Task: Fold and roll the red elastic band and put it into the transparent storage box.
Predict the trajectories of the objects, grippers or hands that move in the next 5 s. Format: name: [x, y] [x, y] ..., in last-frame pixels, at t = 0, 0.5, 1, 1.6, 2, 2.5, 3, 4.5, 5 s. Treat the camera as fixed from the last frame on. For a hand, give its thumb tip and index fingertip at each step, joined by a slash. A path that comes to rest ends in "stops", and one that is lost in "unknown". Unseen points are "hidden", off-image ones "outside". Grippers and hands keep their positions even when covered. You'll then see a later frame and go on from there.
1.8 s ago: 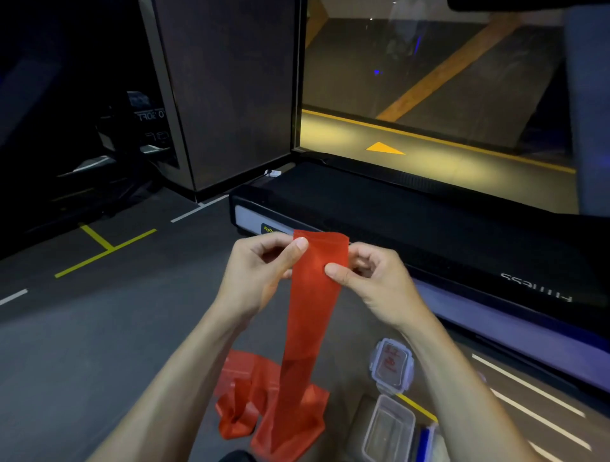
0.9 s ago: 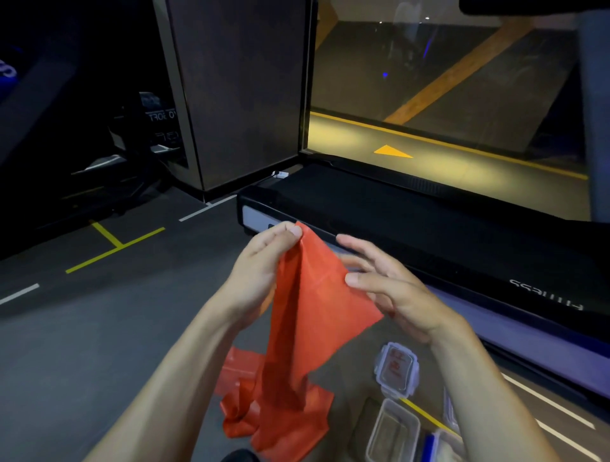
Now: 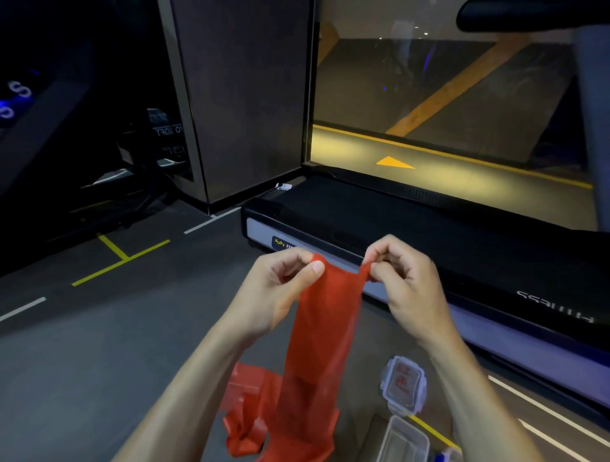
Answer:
red elastic band: [315, 348] [320, 350] [317, 356] [305, 339] [312, 340] [315, 342] [316, 342] [313, 345] [312, 351]
left hand: [325, 263]/[319, 281] [324, 281]/[327, 282] [325, 283]/[326, 287] [311, 266]/[311, 265] [313, 268]/[308, 262] [315, 268]/[307, 248] [312, 266]/[311, 258] [311, 264]/[310, 266] [315, 274]/[311, 274]
right hand: [373, 265]/[366, 269] [354, 287]/[358, 276] [350, 290]/[346, 279] [332, 281]/[336, 252] [346, 268]/[343, 266] [346, 266]/[344, 265] [346, 266]/[345, 265] [354, 258]/[348, 269] [331, 277]/[332, 267]

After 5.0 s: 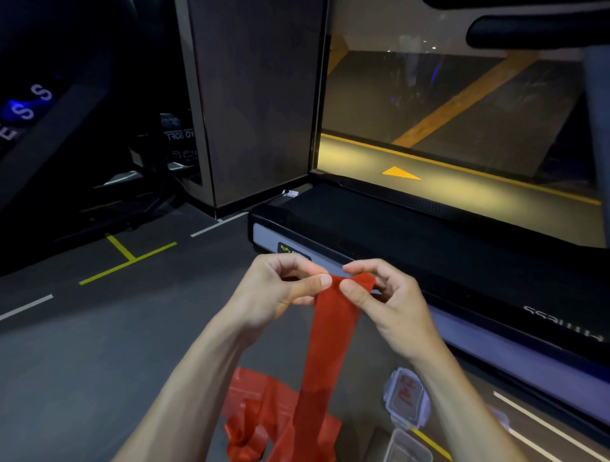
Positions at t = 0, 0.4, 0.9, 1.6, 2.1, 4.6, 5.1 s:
red elastic band: [323, 357] [326, 355] [326, 355] [329, 356] [333, 364] [390, 369] [359, 363]
left hand: [329, 281]/[323, 281] [326, 279]/[323, 277] [334, 281]/[330, 279] [338, 281]/[335, 282] [352, 294]/[342, 300] [385, 351]/[383, 354] [373, 336]/[367, 345]
right hand: [344, 284]/[345, 275] [349, 278]/[347, 280] [343, 279]/[342, 281] [353, 278]/[353, 282] [356, 281]/[337, 272] unknown

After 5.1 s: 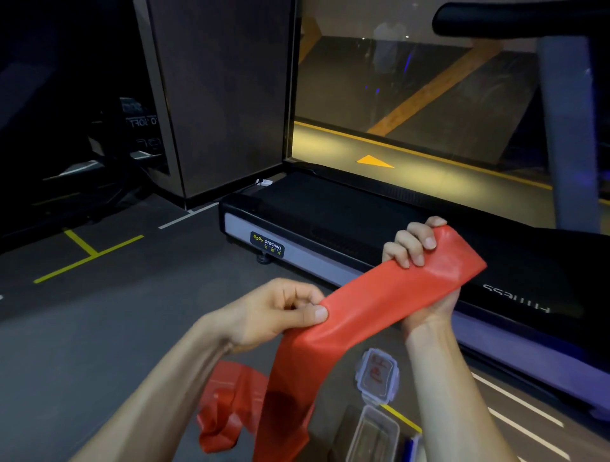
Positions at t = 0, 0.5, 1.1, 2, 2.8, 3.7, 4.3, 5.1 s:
red elastic band: [315, 343] [295, 336] [277, 355] [304, 349] [268, 334] [264, 347] [306, 359] [283, 352]
left hand: [328, 315]/[322, 325] [322, 305]/[315, 315] [312, 308]/[310, 320] [316, 307]/[315, 319] [291, 306]/[277, 320] [295, 306]/[285, 322] [307, 329]/[302, 338] [296, 319]/[282, 323]

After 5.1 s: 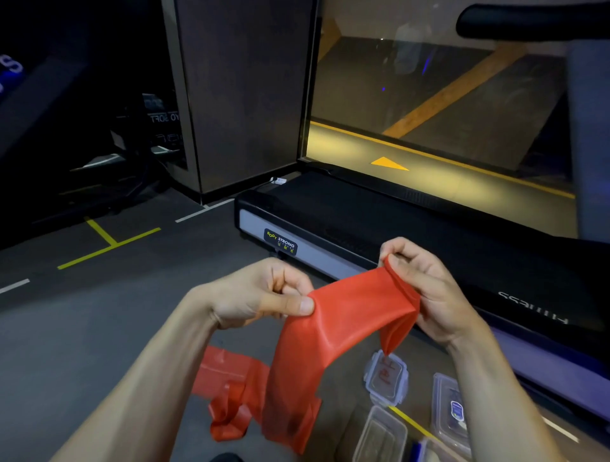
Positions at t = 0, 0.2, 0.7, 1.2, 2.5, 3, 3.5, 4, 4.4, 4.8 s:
red elastic band: [305, 343] [313, 345] [290, 329] [286, 348] [313, 340] [293, 338] [287, 340] [290, 347] [319, 340] [316, 344]
left hand: [319, 312]/[305, 315] [319, 319]/[313, 324] [310, 285]/[295, 288] [322, 294]/[312, 307] [322, 307]/[313, 312] [317, 284]/[305, 292] [318, 285]/[321, 291] [322, 305]/[319, 315] [326, 316]/[315, 323] [329, 319]/[322, 321]
right hand: [388, 258]/[382, 260] [395, 253]/[390, 255] [369, 264]/[367, 268] [319, 276]/[314, 280] [371, 251]/[372, 255] [351, 259]/[346, 265] [335, 262]/[331, 268] [332, 279]/[330, 284] [386, 241]/[382, 243] [387, 242]/[386, 244]

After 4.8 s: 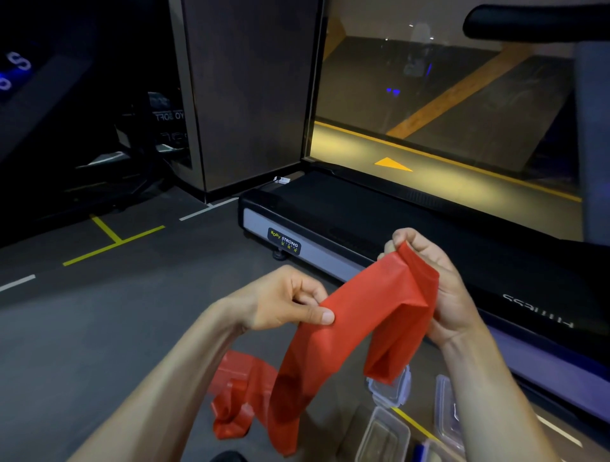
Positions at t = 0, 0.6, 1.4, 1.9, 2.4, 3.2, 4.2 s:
red elastic band: [324, 343] [301, 338] [303, 341] [297, 349] [335, 338] [329, 339] [303, 348]
left hand: [337, 319]/[329, 321] [312, 298]/[305, 304] [322, 291]/[318, 299] [323, 308]/[326, 318] [332, 319]/[324, 320] [328, 315]/[327, 321] [323, 293]/[317, 309]
right hand: [396, 242]/[395, 244] [372, 279]/[369, 281] [336, 271]/[330, 277] [337, 279]/[337, 284] [395, 239]/[398, 241] [396, 240]/[401, 244] [323, 275]/[321, 280]

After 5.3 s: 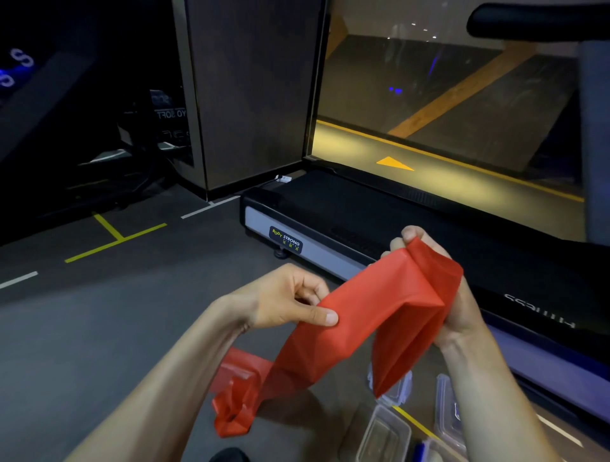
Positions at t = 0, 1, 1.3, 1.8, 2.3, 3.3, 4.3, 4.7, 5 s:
red elastic band: [338, 333] [290, 345] [301, 346] [299, 348] [330, 333] [323, 327] [307, 352] [308, 348] [347, 318]
left hand: [336, 321]/[329, 317] [319, 280]/[311, 286] [322, 293]/[320, 301] [324, 306]/[325, 315] [337, 315]/[330, 309] [330, 300]/[316, 303] [328, 297]/[316, 306] [327, 314]/[321, 325] [330, 324]/[309, 328]
right hand: [402, 237]/[406, 242] [354, 273]/[350, 277] [339, 264]/[335, 271] [338, 275]/[336, 279] [393, 237]/[395, 239] [399, 244]/[401, 247] [333, 283]/[332, 287] [349, 277]/[347, 279] [394, 244]/[397, 252]

